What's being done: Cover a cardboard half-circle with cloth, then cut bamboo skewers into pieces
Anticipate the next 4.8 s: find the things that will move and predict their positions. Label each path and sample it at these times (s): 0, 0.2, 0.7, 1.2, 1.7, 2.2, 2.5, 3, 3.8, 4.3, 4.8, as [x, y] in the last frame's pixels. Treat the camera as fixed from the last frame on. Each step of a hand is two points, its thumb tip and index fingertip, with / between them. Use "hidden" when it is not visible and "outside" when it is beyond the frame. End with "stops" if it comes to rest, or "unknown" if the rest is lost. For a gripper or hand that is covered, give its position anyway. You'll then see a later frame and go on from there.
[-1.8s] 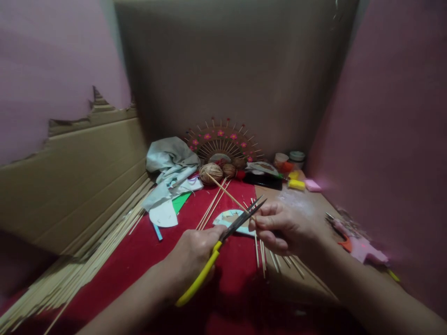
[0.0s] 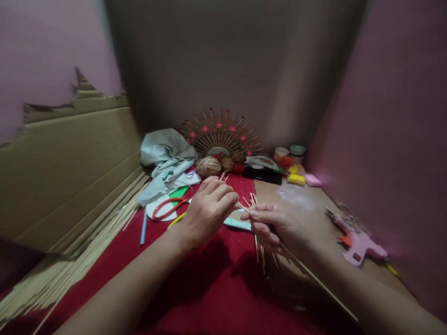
bamboo skewer: [279, 244] [280, 243] [287, 261] [279, 244] [259, 219] [252, 207] [249, 208] [250, 207] [247, 211] [250, 207] [263, 275]
bamboo skewer: hidden hidden hidden [202, 218] [202, 216] [239, 168] [247, 164] [263, 161] [259, 168] [263, 166] [255, 241]
left hand: [239, 205]/[237, 203] [238, 204]/[232, 205] [238, 214]/[237, 223] unknown
right hand: [249, 212]/[243, 218] [249, 213]/[244, 217] [258, 200]/[255, 203] [264, 192]/[263, 192] [271, 187]/[271, 188] [249, 205]/[248, 200] [247, 208]/[244, 204] [245, 215]/[243, 210] [243, 214]/[239, 208] [247, 205]/[247, 211] [245, 225]/[250, 228]

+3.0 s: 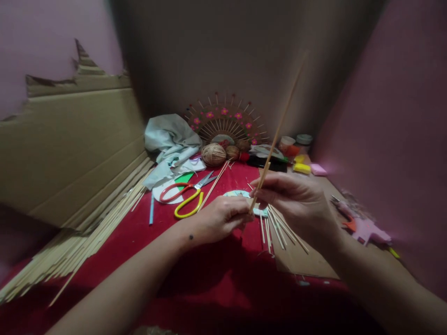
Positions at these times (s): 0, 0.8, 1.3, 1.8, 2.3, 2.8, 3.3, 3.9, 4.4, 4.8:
scissors with red and yellow handles: [189, 192] [189, 192] [189, 192] [193, 192] [184, 177] [215, 201] [226, 207] [231, 209] [228, 212] [224, 213]
bamboo skewer: [261, 186] [257, 190] [260, 187] [271, 251] [280, 243] [292, 237] [291, 244] [290, 247] [287, 245] [289, 250]
bamboo skewer: [275, 140] [270, 148] [275, 146] [264, 219] [272, 213] [281, 202] [275, 209] [272, 212] [270, 212] [269, 214]
left hand: [251, 217]/[252, 225] [248, 220]/[250, 227] [252, 219]/[253, 227] [192, 199]/[187, 192] [190, 187]/[186, 170] [216, 209]/[230, 193] [221, 216]/[240, 195] [229, 221]/[250, 200] [229, 225]/[243, 216] [214, 224]/[231, 224]
right hand: [255, 194]/[253, 189] [253, 193]/[249, 187] [257, 185]/[257, 191] [253, 205]/[257, 210] [264, 206]/[264, 209] [280, 211]/[274, 215] [278, 224]/[272, 227] [278, 231]/[271, 234] [273, 226]/[270, 230] [269, 220]/[266, 225]

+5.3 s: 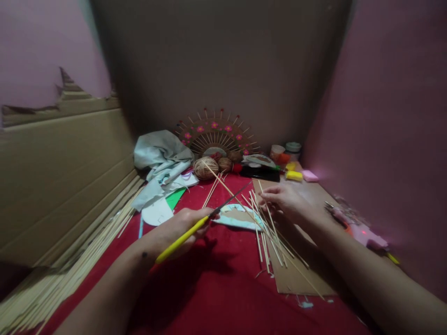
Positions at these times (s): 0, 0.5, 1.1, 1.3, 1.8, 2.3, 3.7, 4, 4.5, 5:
scissors with red and yellow handles: [203, 221] [214, 228] [220, 236] [220, 235] [224, 236] [223, 234] [182, 208] [164, 218] stops
bamboo skewer: [260, 227] [259, 217] [262, 216] [262, 215] [264, 217] [263, 216] [276, 222] [275, 236] [270, 255] [271, 257]
left hand: [205, 235]/[211, 233] [215, 237]/[227, 227] [223, 244]/[242, 218] [213, 244]/[239, 221] [226, 240]/[242, 217] [219, 242]/[240, 218] [186, 210]/[181, 206] [205, 200]/[206, 184] [228, 215]/[225, 211] [228, 214]/[222, 212]
right hand: [257, 197]/[263, 202] [246, 212]/[247, 221] [260, 223]/[256, 230] [256, 217]/[254, 225] [264, 221]/[260, 227] [255, 209]/[255, 218] [259, 204]/[258, 210] [250, 214]/[247, 223] [239, 226]/[239, 236] [239, 223]/[239, 233]

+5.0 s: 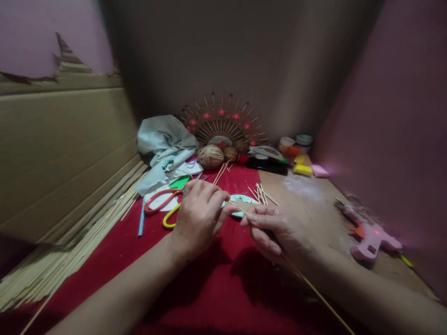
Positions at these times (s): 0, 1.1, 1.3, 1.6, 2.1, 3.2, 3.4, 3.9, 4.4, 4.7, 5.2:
bamboo skewer: [279, 249] [297, 238] [293, 237] [274, 238] [272, 237] [272, 198] [273, 195] [265, 198] [258, 196] [262, 198] [260, 201]
bamboo skewer: [220, 174] [220, 174] [220, 174] [220, 174] [207, 194] [248, 141] [277, 135] [277, 142] [272, 143] [279, 152] [288, 143]
left hand: [235, 204]/[228, 201] [172, 332]/[168, 323] [185, 281]/[178, 280] [208, 184]/[204, 188] [207, 187]/[205, 187] [257, 214]/[262, 218] [259, 221]/[263, 229] [258, 228]/[264, 238] [249, 228]/[253, 234] [252, 231]/[249, 239] [248, 231]/[247, 241]
right hand: [247, 213]/[246, 223] [277, 181]/[275, 182] [275, 180]/[275, 181] [273, 179]/[271, 180] [273, 179]/[270, 180] [272, 185]/[270, 186] [270, 189]/[271, 187] [259, 204]/[256, 190] [252, 200]/[250, 195] [257, 202]/[253, 197] [256, 203]/[252, 197]

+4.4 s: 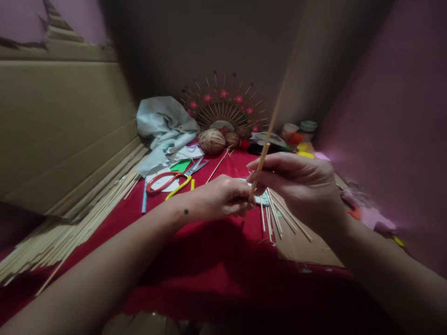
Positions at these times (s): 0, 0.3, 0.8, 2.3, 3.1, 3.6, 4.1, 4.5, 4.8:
scissors with red and yellow handles: [179, 180] [179, 180] [179, 180] hidden [226, 201] [227, 209] [230, 212] [228, 214] [224, 214]
bamboo skewer: [258, 172] [263, 174] [261, 176] [288, 241] [299, 238] [302, 240] [300, 243] [296, 243] [290, 242]
bamboo skewer: [278, 102] [283, 115] [281, 118] [284, 204] [289, 200] [284, 206] [279, 210] [277, 211] [274, 212]
right hand: [253, 177]/[251, 171] [258, 178]/[253, 173] [257, 178]/[253, 172] [264, 193]/[266, 200] [280, 203]/[272, 210] [282, 218]/[275, 224] [282, 223]/[274, 231] [278, 221]/[272, 226] [271, 218]/[267, 225]

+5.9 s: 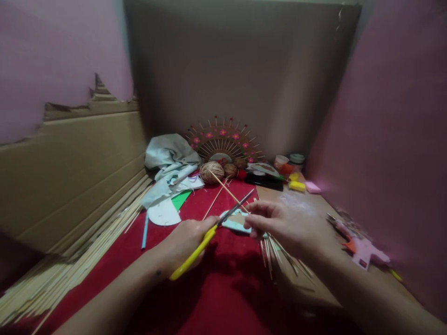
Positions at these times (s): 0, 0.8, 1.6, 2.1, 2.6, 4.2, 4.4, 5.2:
scissors with red and yellow handles: [214, 229] [218, 238] [219, 238] [219, 241] [190, 207] [184, 214] stops
bamboo skewer: [258, 223] [258, 221] [257, 220] [261, 226] [281, 230] [294, 267] [290, 265] [268, 210]
bamboo skewer: [214, 200] [214, 200] [214, 200] [214, 200] [214, 200] [214, 200] [214, 200] [232, 159]
left hand: [207, 240]/[219, 232] [217, 248]/[231, 233] [215, 247]/[231, 233] [209, 253]/[229, 237] [194, 211]/[188, 206] unknown
right hand: [244, 214]/[246, 221] [252, 219]/[249, 226] [253, 217]/[252, 224] [253, 220]/[252, 229] [262, 209]/[260, 217] [263, 202]/[260, 208] [264, 200]/[260, 205] [274, 193]/[272, 187]

